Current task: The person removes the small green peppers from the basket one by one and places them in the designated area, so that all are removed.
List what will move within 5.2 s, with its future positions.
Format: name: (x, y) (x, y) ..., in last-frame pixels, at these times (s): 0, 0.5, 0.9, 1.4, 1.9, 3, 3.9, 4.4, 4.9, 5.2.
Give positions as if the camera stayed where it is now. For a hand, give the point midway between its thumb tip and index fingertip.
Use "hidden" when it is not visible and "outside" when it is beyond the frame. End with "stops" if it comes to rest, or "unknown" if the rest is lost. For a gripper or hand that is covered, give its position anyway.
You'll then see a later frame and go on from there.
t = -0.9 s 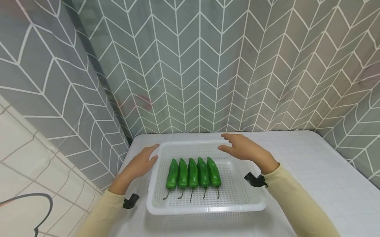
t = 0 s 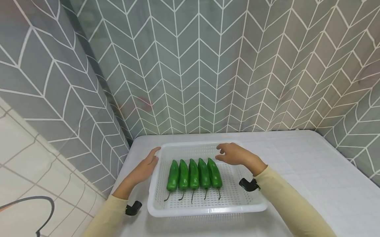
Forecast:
green pepper: (215, 174) (215, 174) (215, 174) (214, 174) (214, 174) (214, 167) (222, 153) (233, 147) (247, 146) (256, 148)
right hand: (216, 155) (214, 159) (214, 165) (215, 172) (213, 172) (212, 161) (223, 148) (235, 141) (250, 140) (259, 141)

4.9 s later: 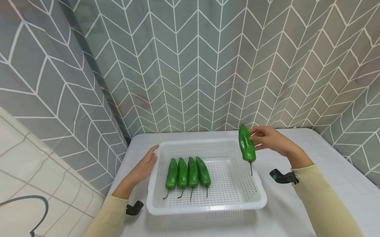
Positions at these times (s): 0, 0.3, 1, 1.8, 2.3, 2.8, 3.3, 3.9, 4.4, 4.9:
green pepper: (246, 144) (255, 146) (266, 157) (260, 170) stops
right hand: (249, 138) (259, 139) (268, 152) (260, 165) (259, 163) (257, 149) (247, 140) (228, 138) (212, 145) (203, 153)

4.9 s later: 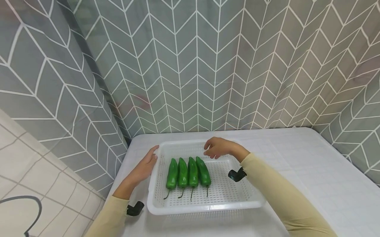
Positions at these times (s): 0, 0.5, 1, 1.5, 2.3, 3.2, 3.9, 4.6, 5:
green pepper: (203, 172) (203, 172) (203, 172) (205, 169) (211, 154) (239, 139) (259, 144) (266, 160) (266, 165)
right hand: (203, 153) (202, 162) (201, 169) (202, 166) (210, 149) (239, 132) (260, 139) (267, 155) (267, 160)

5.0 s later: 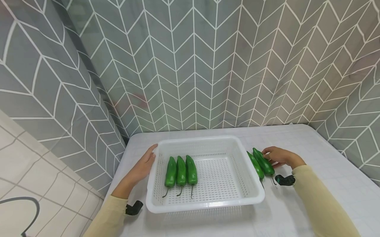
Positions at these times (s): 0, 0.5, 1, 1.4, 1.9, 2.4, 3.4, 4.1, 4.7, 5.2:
green pepper: (191, 170) (191, 170) (191, 170) (191, 170) (191, 170) (191, 170) (191, 170) (192, 171) (194, 163) (201, 154)
right hand: (264, 157) (263, 149) (247, 136) (230, 131) (208, 139) (197, 148) (191, 166) (189, 167) (191, 156) (198, 147)

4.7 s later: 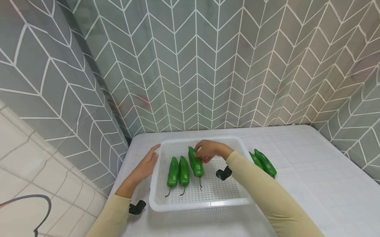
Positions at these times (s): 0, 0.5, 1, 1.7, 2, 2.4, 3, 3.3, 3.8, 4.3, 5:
green pepper: (196, 163) (203, 154) (213, 149) (235, 145) (244, 143) (256, 145) (270, 150) (274, 153) (275, 158) (276, 164) (275, 163)
right hand: (193, 156) (200, 147) (211, 142) (234, 136) (242, 134) (254, 137) (268, 143) (272, 146) unknown

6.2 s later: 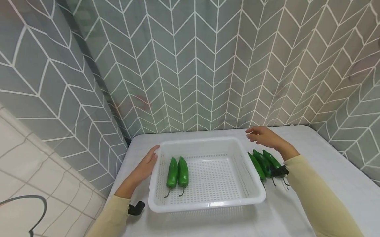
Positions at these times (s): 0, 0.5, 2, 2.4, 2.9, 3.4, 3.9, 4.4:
right hand: (247, 135) (236, 132) (198, 146) (190, 154) (185, 166) (184, 170) (183, 171) (186, 166)

